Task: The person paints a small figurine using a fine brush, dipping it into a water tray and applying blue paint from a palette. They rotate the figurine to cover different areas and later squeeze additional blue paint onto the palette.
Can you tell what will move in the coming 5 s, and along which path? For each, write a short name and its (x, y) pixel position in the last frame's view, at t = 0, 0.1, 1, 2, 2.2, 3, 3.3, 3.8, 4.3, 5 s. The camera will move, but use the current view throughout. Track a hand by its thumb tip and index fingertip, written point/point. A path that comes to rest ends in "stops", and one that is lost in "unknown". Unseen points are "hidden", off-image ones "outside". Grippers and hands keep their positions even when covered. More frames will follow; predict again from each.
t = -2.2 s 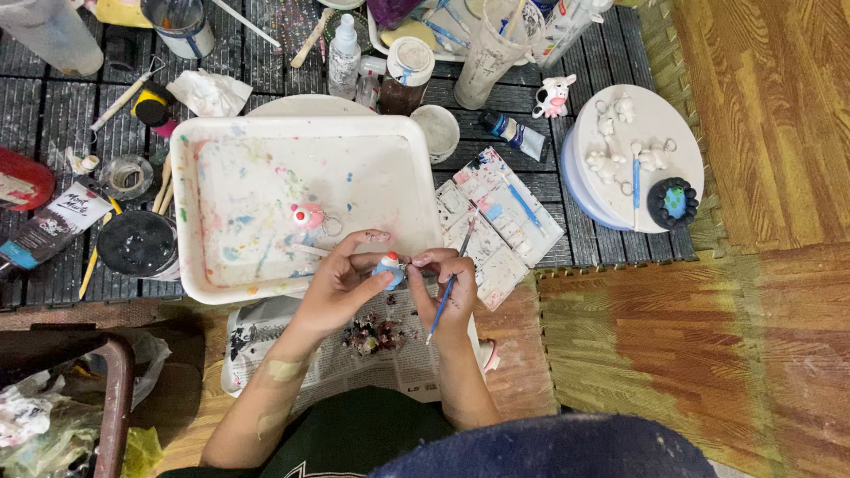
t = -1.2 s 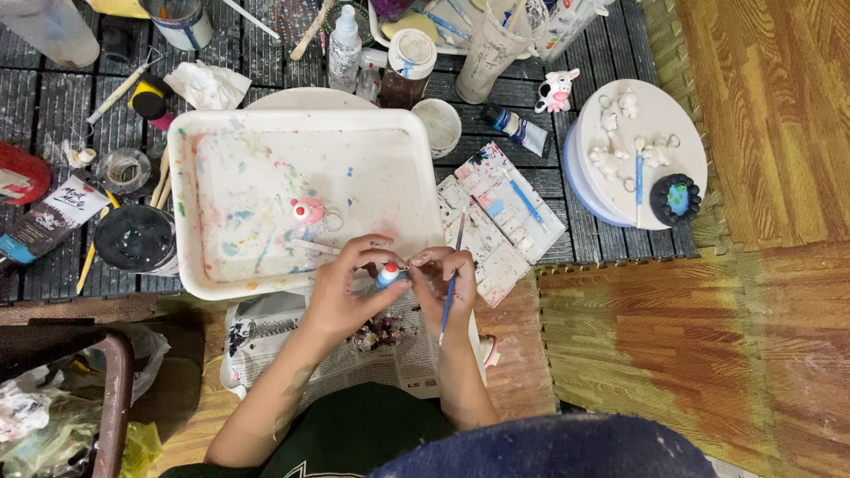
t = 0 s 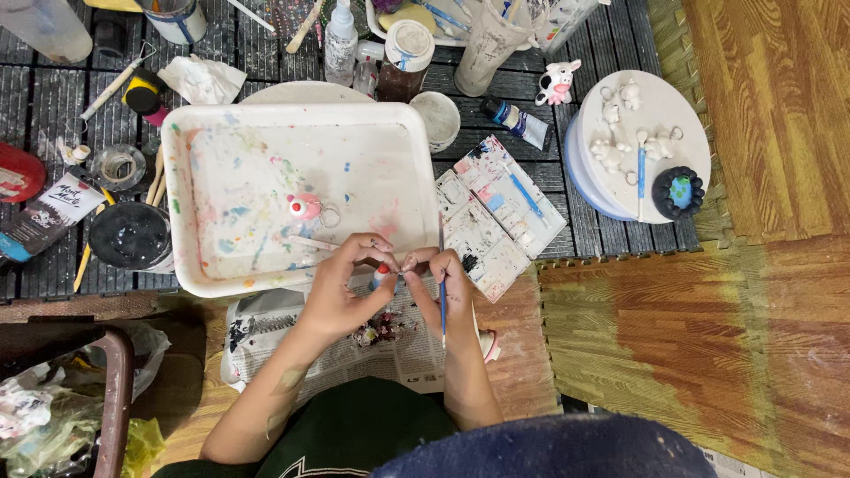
blue figurine keychain with red and white top: (381, 275) (383, 277) (385, 276) (391, 281) (390, 282) (398, 290) (396, 292) (397, 292) (393, 284) (391, 281)
fine blue-handled paintbrush: (442, 283) (444, 282) (449, 283) (450, 287) (449, 288) (451, 286) (459, 288) (460, 295) (452, 289) (442, 290)
left hand: (393, 280)/(385, 244) (393, 281)/(384, 244) (400, 280)/(382, 258) (397, 279)/(382, 262) (391, 277)/(378, 258) (400, 285)/(386, 270) (395, 285)/(381, 271) (399, 286)/(390, 268) (396, 282)/(380, 268) (395, 279)/(374, 271)
right hand: (410, 274)/(435, 278) (410, 272)/(436, 278) (406, 273)/(438, 276) (410, 275)/(439, 281) (407, 276)/(438, 282) (415, 280)/(442, 279) (419, 283)/(450, 285) (410, 281)/(447, 291) (409, 283)/(439, 283) (408, 284)/(436, 285)

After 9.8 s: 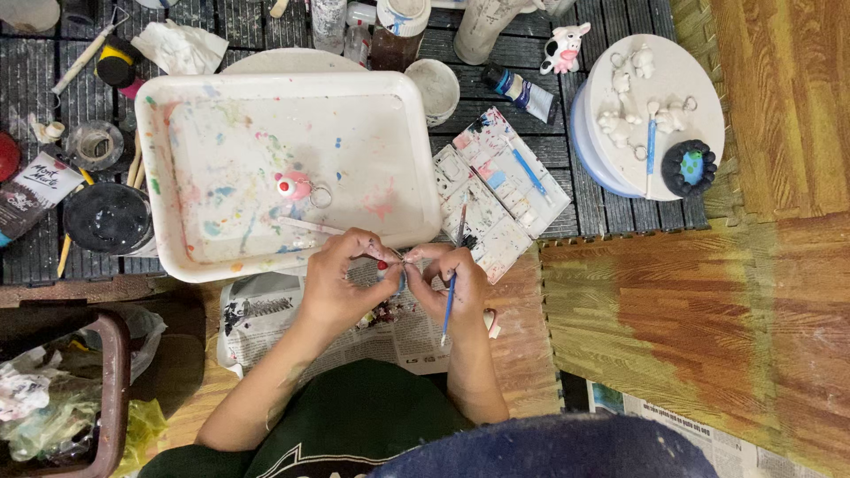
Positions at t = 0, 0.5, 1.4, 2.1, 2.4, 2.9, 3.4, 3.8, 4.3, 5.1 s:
blue figurine keychain with red and white top: (386, 271) (394, 277) (388, 284) (387, 283) (387, 283) (386, 275) (388, 277) (389, 282) (358, 253) (359, 249)
left hand: (396, 269)/(379, 253) (399, 270)/(386, 256) (390, 276)/(380, 259) (389, 278)/(386, 259) (389, 277)/(385, 258) (392, 281)/(388, 258) (395, 280)/(389, 259) (390, 276)/(385, 256) (346, 225)/(339, 226) (343, 226)/(337, 225)
right hand: (410, 263)/(442, 271) (412, 270)/(441, 267) (412, 267)/(447, 266) (422, 256)/(453, 257) (406, 275)/(441, 278) (407, 275)/(436, 281) (411, 284)/(432, 275) (420, 267)/(445, 263) (450, 255)/(439, 259) (444, 282)/(446, 274)

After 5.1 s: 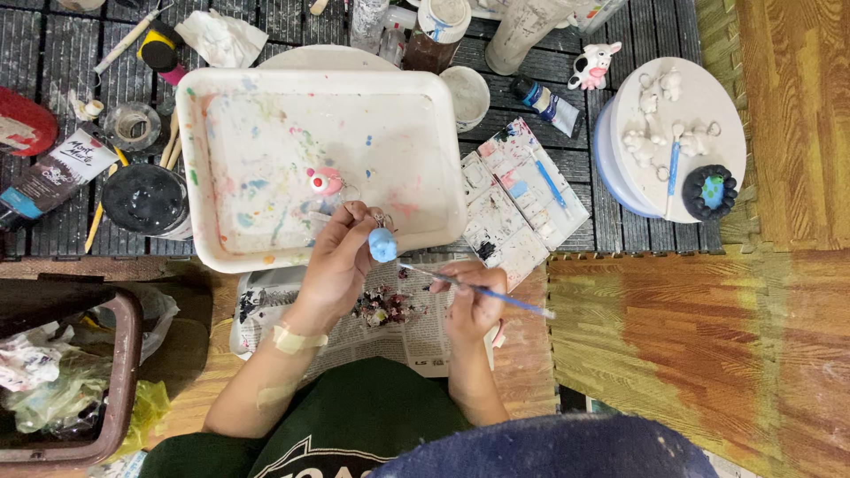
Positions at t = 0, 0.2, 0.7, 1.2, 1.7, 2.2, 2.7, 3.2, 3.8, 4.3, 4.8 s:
blue figurine keychain with red and white top: (382, 246) (387, 246) (389, 247) (387, 247) (377, 247) (393, 295) (422, 294) (425, 240) (328, 26) (348, 3) (354, 5)
fine blue-handled paintbrush: (478, 289) (470, 306) (468, 305) (486, 298) (504, 283) (469, 273) (515, 284) (510, 206) (481, 168) (479, 180) (472, 182)
left hand: (369, 222)/(364, 221) (373, 224)/(366, 221) (375, 225)/(366, 223) (372, 223)/(365, 222) (361, 224)/(357, 221) (396, 274)/(392, 264) (426, 281)/(420, 268) (434, 228)/(432, 216) outside outside outside
right hand: (463, 285)/(465, 277) (455, 301)/(464, 289) (447, 295)/(461, 286) (471, 288)/(479, 281) (493, 266)/(485, 258) (429, 275)/(452, 272) (466, 278)/(500, 277) (448, 206)/(490, 207) (444, 160)/(464, 163) (445, 174)/(462, 177) (441, 176)/(456, 178)

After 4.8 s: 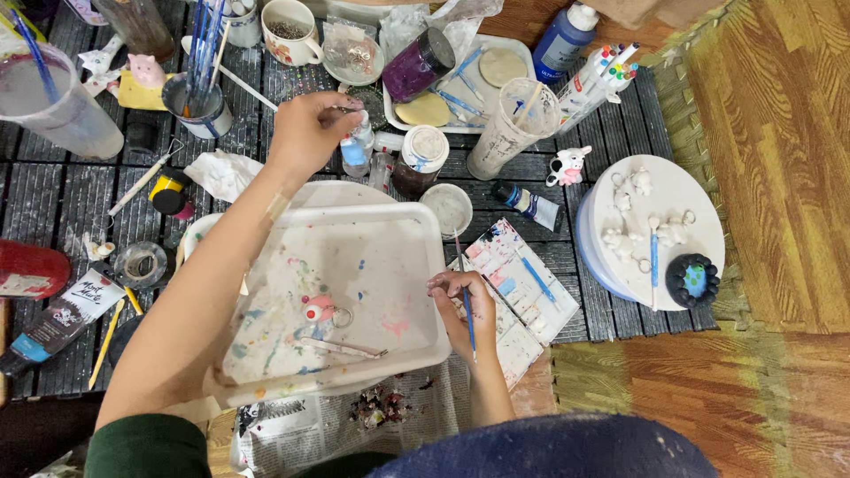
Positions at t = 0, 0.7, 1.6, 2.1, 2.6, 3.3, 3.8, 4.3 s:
blue figurine keychain with red and white top: (352, 151) (349, 170) (360, 163) (367, 150) (361, 154) (359, 158) (340, 143) (334, 145)
fine blue-handled paintbrush: (466, 295) (459, 296) (454, 303) (453, 302) (453, 303) (458, 265) (440, 269) (439, 270)
left hand: (357, 121)/(353, 110) (320, 190)/(310, 163) (359, 156)/(357, 122) (361, 152)/(339, 124) (372, 166)/(348, 145) (352, 144)/(360, 152) (347, 148)/(336, 131) (342, 161)/(337, 126)
right hand: (437, 290)/(451, 293) (431, 288)/(444, 292) (427, 293)/(440, 296) (428, 293)/(439, 294) (429, 293)/(439, 295) (446, 251)/(429, 236) (425, 254)/(412, 246) (420, 257)/(410, 248)

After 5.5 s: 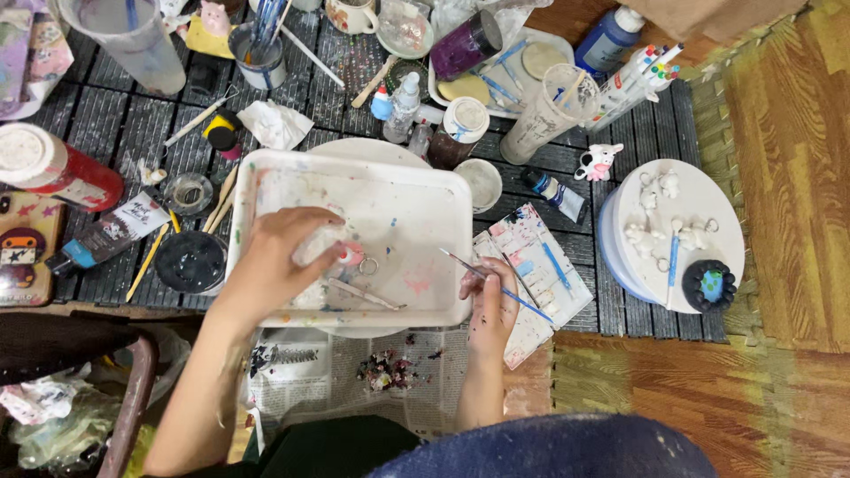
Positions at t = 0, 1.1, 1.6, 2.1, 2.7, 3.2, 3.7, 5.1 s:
blue figurine keychain with red and white top: (381, 105) (381, 105) (381, 105) (381, 105) (381, 105) (381, 105) (381, 105) (396, 117)
fine blue-handled paintbrush: (497, 284) (515, 344) (467, 344) (465, 338) (472, 328) (479, 314) (512, 165) (461, 126)
pink figurine keychain with red and white top: (349, 252) (367, 301) (403, 323) (404, 319) (396, 305) (385, 257) (396, 256) (396, 256)
paint-stained white plastic tray: (351, 240) (357, 254) stops
left hand: (339, 253)/(334, 226) (346, 309)/(373, 293) (402, 350)/(401, 315) (407, 343)/(399, 308) (405, 323)/(400, 299) (386, 272)/(392, 239) (376, 171)/(377, 144) (391, 128)/(389, 104)
right hand: (493, 279)/(483, 264) (510, 330)/(494, 314) (417, 347)/(447, 325) (421, 335)/(447, 318) (437, 316)/(455, 305) (469, 299)/(458, 280) (495, 145)/(492, 140) (451, 117)/(442, 121)

